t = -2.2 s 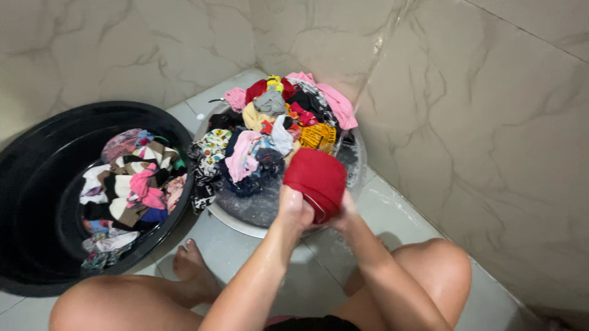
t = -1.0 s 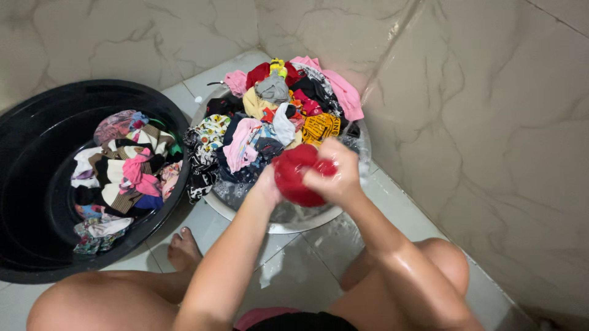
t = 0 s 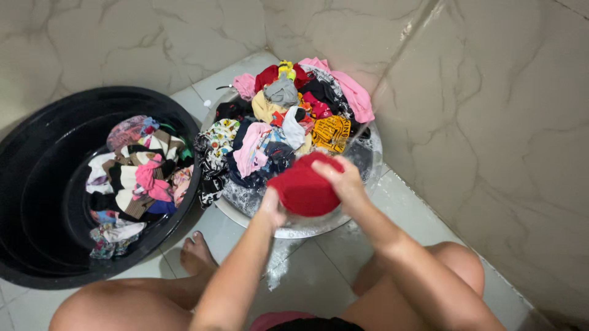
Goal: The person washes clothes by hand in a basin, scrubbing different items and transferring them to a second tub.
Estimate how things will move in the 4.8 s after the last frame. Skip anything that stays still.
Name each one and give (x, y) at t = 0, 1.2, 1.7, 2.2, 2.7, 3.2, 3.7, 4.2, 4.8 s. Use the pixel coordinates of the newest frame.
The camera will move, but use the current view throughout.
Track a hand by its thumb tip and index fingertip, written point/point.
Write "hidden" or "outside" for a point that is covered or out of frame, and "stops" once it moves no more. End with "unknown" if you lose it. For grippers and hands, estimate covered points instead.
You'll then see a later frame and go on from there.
dark red garment: (306, 186) (82, 144) stops
small light pink printed garment: (250, 150) (255, 155) (269, 196) (299, 193) (320, 203) (303, 201) (287, 209) (285, 211) (300, 185)
left hand: (286, 176)/(301, 178) (277, 197)/(260, 186) (299, 214)/(291, 213) (280, 167)/(278, 165) (312, 180)/(319, 190) (294, 183)/(304, 187) (291, 227)/(287, 207) (280, 220)/(277, 216) (289, 175)/(298, 177)
right hand: (316, 167)/(318, 164) (352, 177)/(350, 181) (306, 197)/(297, 203) (317, 176)/(312, 177) (321, 171)/(327, 185) (313, 171)/(322, 176) (296, 212)/(295, 210) (298, 202)/(289, 205) (303, 183)/(300, 185)

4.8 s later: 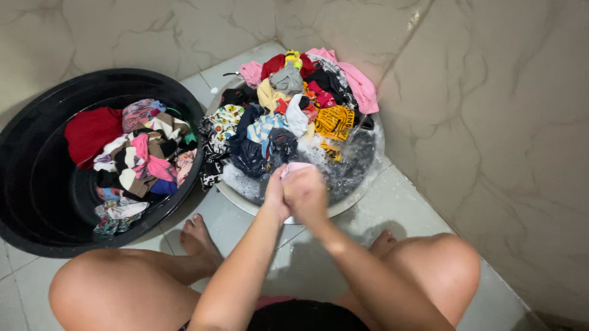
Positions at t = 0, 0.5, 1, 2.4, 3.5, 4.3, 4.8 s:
small light pink printed garment: (294, 173) (312, 173) (306, 190) (301, 171) (290, 188) (312, 181) (292, 187)
left hand: (288, 167)/(297, 169) (285, 167)/(291, 167) (278, 183)/(274, 175) (299, 154)/(305, 165) (284, 173)/(285, 168) (288, 193)/(269, 192) (283, 185)/(288, 178)
right hand: (299, 172)/(296, 175) (343, 149)/(346, 168) (344, 178)/(354, 168) (288, 178)/(300, 189) (261, 202)/(267, 200) (322, 191)/(330, 174) (253, 194)/(265, 190)

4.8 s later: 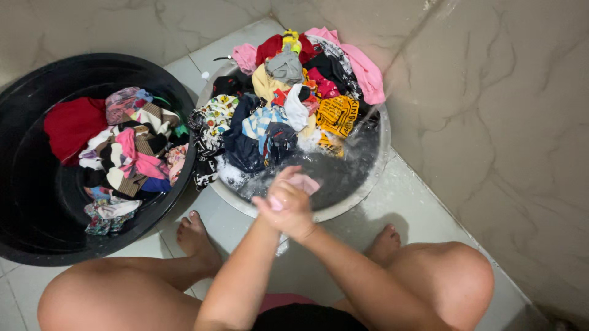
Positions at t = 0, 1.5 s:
small light pink printed garment: (296, 188) (328, 171)
left hand: (287, 182)/(291, 175) (309, 162)/(304, 167)
right hand: (256, 200)/(269, 195) (343, 147)/(354, 155)

